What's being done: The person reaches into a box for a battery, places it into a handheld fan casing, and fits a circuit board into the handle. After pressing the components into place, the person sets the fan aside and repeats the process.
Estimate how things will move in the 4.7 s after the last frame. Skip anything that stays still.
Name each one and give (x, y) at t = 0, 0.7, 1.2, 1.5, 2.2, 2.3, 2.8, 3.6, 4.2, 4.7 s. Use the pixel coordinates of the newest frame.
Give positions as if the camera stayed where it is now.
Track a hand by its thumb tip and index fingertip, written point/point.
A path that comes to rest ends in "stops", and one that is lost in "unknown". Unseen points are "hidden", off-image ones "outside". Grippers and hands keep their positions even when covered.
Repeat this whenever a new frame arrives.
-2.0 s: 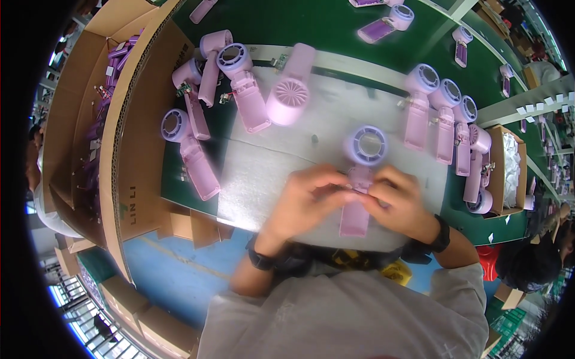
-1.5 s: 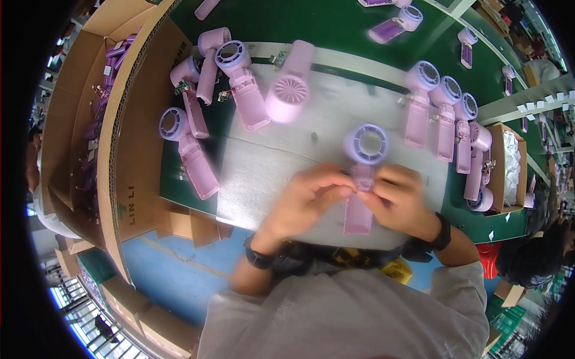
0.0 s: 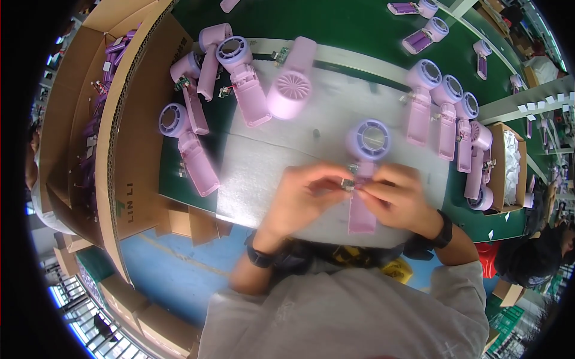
purple battery pack: hidden (381, 188) (383, 195) (379, 195) (386, 184) (388, 184) (388, 189) (388, 191) (389, 178) (401, 189)
small green circuit board: (349, 184) (360, 180) (364, 184) (364, 186) (363, 173) (366, 173) (363, 180) stops
left hand: (346, 197)/(349, 176) (348, 197)/(359, 175) (346, 194)/(355, 177) (344, 196)/(355, 182) (354, 187)/(360, 164) (352, 186)/(358, 161) (352, 192)/(363, 162) (354, 191)/(364, 162) (347, 181)/(369, 167) (349, 187)/(369, 172)
right hand: (362, 194)/(364, 190) (362, 187)/(363, 168) (363, 191)/(360, 172) (362, 192)/(358, 174) (362, 181)/(366, 165) (365, 179)/(369, 166) (365, 184)/(368, 175) (366, 184)/(370, 176) (364, 180)/(377, 168) (395, 201)/(390, 176)

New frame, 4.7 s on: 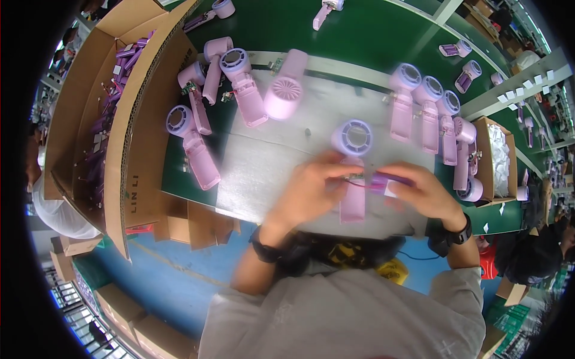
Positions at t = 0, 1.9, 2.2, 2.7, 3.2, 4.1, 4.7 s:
purple battery pack: (390, 184) (378, 188) (385, 187) (389, 205) (381, 211) (355, 204) (350, 200)
white adhesive backing paper: (392, 188) (390, 183) (499, 163) hidden hidden hidden hidden
left hand: (341, 185)/(359, 170) (337, 187)/(353, 169) (344, 187)/(361, 171) (344, 184)/(361, 166) (354, 185)/(362, 165) (347, 184)/(361, 166) (349, 190)/(362, 166)
right hand: (386, 197)/(379, 174) (410, 188)/(411, 180) (488, 173)/(493, 167) (385, 216)/(377, 192) (389, 242)/(368, 188) (358, 229)/(359, 194) (355, 225)/(359, 201)

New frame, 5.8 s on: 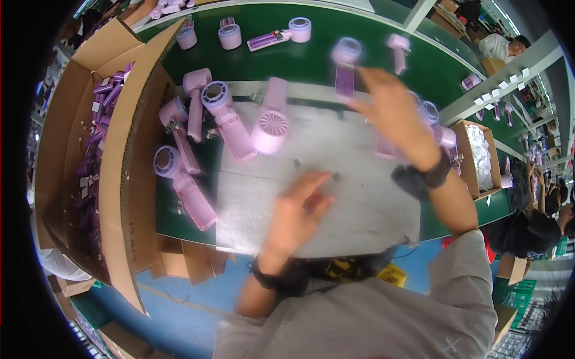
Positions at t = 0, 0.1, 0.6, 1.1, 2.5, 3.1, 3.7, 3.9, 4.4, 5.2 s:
pink handheld fan casing: (346, 66) (349, 40) stops
pink handheld fan casing: (398, 51) (398, 51) (392, 52) (296, 195) (317, 198) (320, 199) (318, 202) stops
purple battery pack: (344, 82) (347, 50) stops
left hand: (331, 201)/(330, 175) (333, 198)/(333, 175) (349, 197)/(351, 182) (352, 182)/(345, 157) (388, 186)/(387, 178) (382, 191)/(383, 179) (382, 186)/(383, 177) (382, 187)/(383, 177) stops
right hand: (359, 101)/(367, 74) (383, 66)/(391, 50) (406, 57)/(402, 55) (372, 220)/(361, 219) (155, 182)/(133, 148) (142, 196)/(126, 158) (155, 177)/(138, 152) (154, 169)/(144, 148) (148, 172)/(144, 158) (146, 170)/(142, 162)

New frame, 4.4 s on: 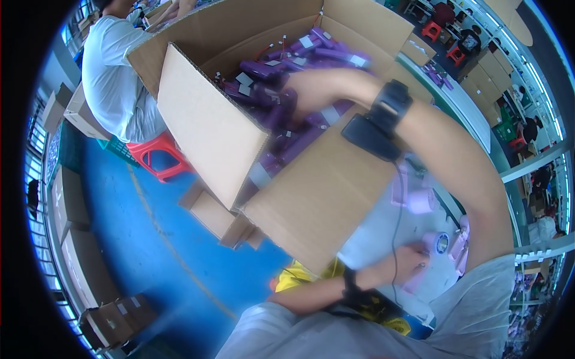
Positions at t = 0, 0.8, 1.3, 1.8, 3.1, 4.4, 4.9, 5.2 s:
pink handheld fan casing: (428, 254) (427, 255) (428, 256) (421, 255) (406, 249) (398, 250) (404, 254) (404, 255)
handful of purple battery packs: (277, 101) (280, 103) (307, 72) (459, 192) (385, 209) stops
left hand: (419, 269)/(426, 263) (418, 270)/(424, 265) (419, 271)/(425, 265) (412, 271)/(420, 262) (388, 257)/(397, 249) (377, 255)/(389, 244) (388, 262)/(395, 254) (389, 264)/(396, 256)
right hand: (295, 131)/(291, 114) (292, 127)/(283, 115) (299, 94)/(299, 84) (433, 214)/(432, 177) (404, 261)/(413, 254) (408, 262)/(411, 259) (397, 269)/(400, 265) (397, 268)/(400, 263)

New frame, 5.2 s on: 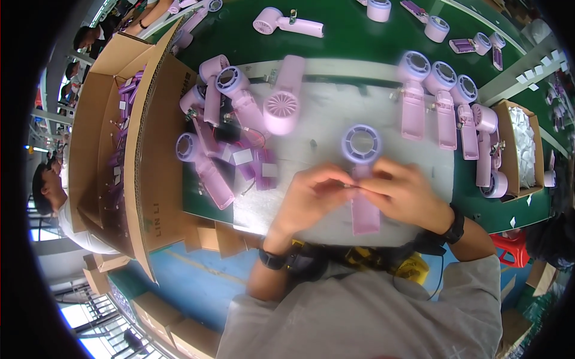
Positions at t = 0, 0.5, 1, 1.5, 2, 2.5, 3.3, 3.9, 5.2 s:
purple battery pack: hidden hidden hidden hidden (381, 188) (382, 191) (393, 182) (390, 193) (395, 179)
small green circuit board: (350, 185) (344, 188) (346, 191) (348, 183) (365, 182) (366, 186) (369, 179) (368, 185) (373, 179)
left hand: (349, 196)/(351, 181) (345, 204)/(348, 179) (344, 203)/(343, 183) (346, 196)/(351, 172) (347, 193)/(354, 174) (348, 194)/(355, 178) (361, 196)/(361, 168) (361, 197)/(366, 168) (359, 185)/(371, 169)
right hand: (364, 194)/(362, 187) (368, 199)/(364, 192) (370, 196)/(366, 191) (363, 195)/(364, 186) (363, 189)/(361, 170) (364, 192)/(359, 175) (376, 184)/(371, 170) (375, 189)/(374, 181) (375, 183)/(383, 173)

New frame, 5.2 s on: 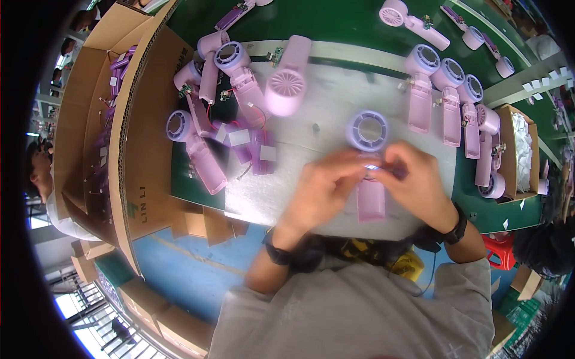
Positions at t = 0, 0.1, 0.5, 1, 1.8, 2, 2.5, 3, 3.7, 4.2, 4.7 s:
purple battery pack: (395, 170) (394, 171) (402, 193) (398, 185) (393, 185) (393, 185) (400, 184) (402, 193) (398, 218) (384, 211) (374, 203)
left hand: (357, 174)/(371, 158) (356, 174)/(371, 161) (354, 182)/(375, 166) (357, 181)/(378, 163) (354, 182)/(372, 163) (354, 181)/(372, 162) (354, 183)/(371, 165) (360, 181)/(377, 163) stops
right hand: (374, 173)/(383, 163) (373, 176)/(385, 165) (400, 197)/(400, 183) (412, 200)/(413, 191) (406, 196)/(407, 188) (407, 195)/(409, 189) (468, 166)/(471, 150) (396, 202)/(394, 183) (405, 250)/(384, 195) (386, 238)/(378, 184) (380, 228)/(377, 200)

